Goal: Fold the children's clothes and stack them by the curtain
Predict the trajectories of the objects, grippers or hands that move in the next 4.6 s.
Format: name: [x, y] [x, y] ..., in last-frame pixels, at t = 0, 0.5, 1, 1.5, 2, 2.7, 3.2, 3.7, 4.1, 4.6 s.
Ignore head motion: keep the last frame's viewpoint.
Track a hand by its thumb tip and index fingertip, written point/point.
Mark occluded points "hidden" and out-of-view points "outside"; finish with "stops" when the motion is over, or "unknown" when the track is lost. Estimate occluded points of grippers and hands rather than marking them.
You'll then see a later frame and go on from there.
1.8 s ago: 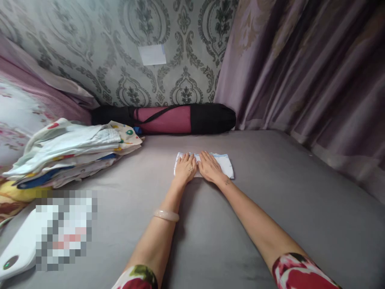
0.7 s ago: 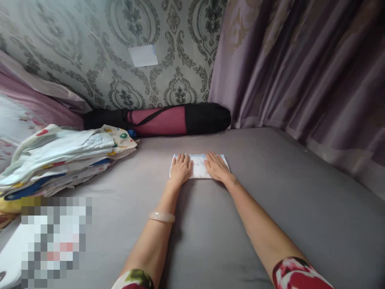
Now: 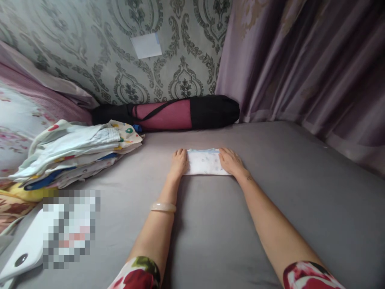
white baby garment with blue trim: [205, 161] [204, 162] [205, 160] [210, 169] [207, 184] stops
left hand: [186, 156]/[188, 151] [183, 156]/[185, 152] [181, 153]/[184, 148] [177, 169]/[184, 166] [174, 206]/[188, 201] [201, 192]/[202, 177] [207, 186]/[205, 174] [207, 186]/[205, 173] [205, 184]/[203, 172] [205, 183]/[203, 171]
right hand: [221, 154]/[218, 149] [222, 154]/[219, 150] [225, 150]/[223, 147] [239, 167]/[236, 166] [243, 202]/[230, 200] [215, 193]/[212, 175] [209, 188]/[206, 173] [210, 187]/[207, 172] [208, 187]/[205, 172] [210, 184]/[208, 169]

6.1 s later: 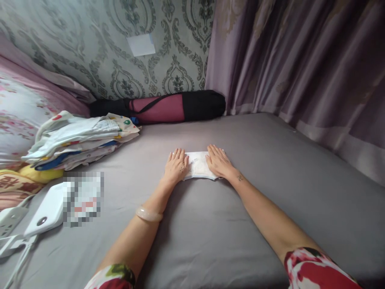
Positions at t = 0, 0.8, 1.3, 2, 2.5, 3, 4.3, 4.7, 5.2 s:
left hand: [187, 158]/[184, 151] [183, 157]/[181, 152] [183, 159]/[180, 153] [181, 159]/[180, 153] [176, 156]/[178, 149] [168, 152]/[171, 146] [165, 152]/[168, 146] [172, 152]/[176, 147] [193, 163]/[195, 156]
right hand: [207, 156]/[209, 147] [212, 154]/[214, 147] [211, 159]/[211, 151] [199, 160]/[200, 152] [191, 160]/[192, 151] [187, 160]/[189, 152] [169, 165]/[171, 153] [177, 162]/[178, 150] [196, 161]/[195, 151]

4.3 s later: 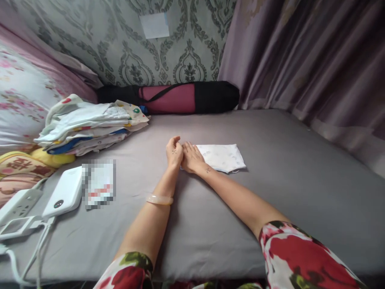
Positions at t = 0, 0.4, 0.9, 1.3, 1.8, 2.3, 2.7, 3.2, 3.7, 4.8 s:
left hand: [177, 144]/[181, 138] [185, 144]/[189, 139] [206, 156]/[208, 149] [203, 153]/[205, 146] [204, 153]/[206, 146] [207, 154]/[207, 148] [209, 156]/[207, 149] [205, 155]/[202, 148] [198, 152]/[191, 146] unknown
right hand: [181, 157]/[182, 145] [190, 154]/[191, 143] [209, 155]/[208, 145] [207, 154]/[205, 144] [209, 155]/[207, 144] [212, 154]/[213, 144] [212, 154]/[215, 146] [217, 152]/[223, 145] [221, 150]/[228, 145] [236, 161]/[238, 159]

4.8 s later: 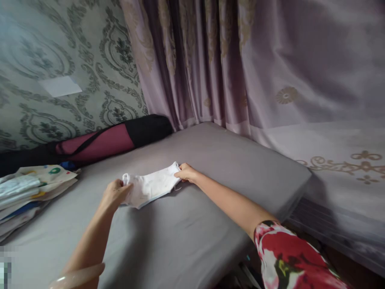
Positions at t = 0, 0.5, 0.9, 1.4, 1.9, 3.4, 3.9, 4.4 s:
white baby garment with blue trim: [152, 185] [205, 160] [239, 145] [240, 144] [238, 143] [192, 155] stops
right hand: [175, 177]/[175, 175] [223, 155]/[220, 153] unknown

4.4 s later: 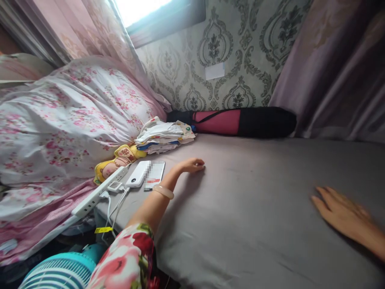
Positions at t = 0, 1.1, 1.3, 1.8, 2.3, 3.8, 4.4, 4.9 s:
white baby cardigan with bear print: [159, 130] [166, 128] [167, 128] [197, 127] [253, 134] [308, 202] [297, 194] [268, 162]
right hand: [322, 202]/[325, 194] [242, 196]/[242, 183] [243, 195]/[242, 183] [247, 191]/[243, 180] [262, 179]/[262, 172] [338, 171]/[322, 178] [330, 178]/[317, 172] [298, 130]/[289, 131]

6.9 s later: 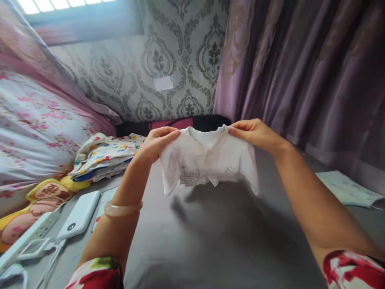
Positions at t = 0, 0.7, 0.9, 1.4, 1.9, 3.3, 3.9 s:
white baby cardigan with bear print: [208, 157] [206, 167] [204, 157] [203, 164] [210, 183] [209, 213] [208, 200]
left hand: [181, 133]/[180, 135] [177, 127]/[175, 131] [174, 128]/[174, 132] [177, 129]/[176, 133] [176, 126]/[174, 129] [186, 170]/[185, 173] [187, 162]/[187, 164]
right hand: [230, 131]/[224, 132] [228, 122]/[226, 124] [230, 125]/[227, 127] [226, 127]/[225, 129] [236, 124]/[233, 126] [215, 170]/[220, 173] [217, 163]/[219, 166]

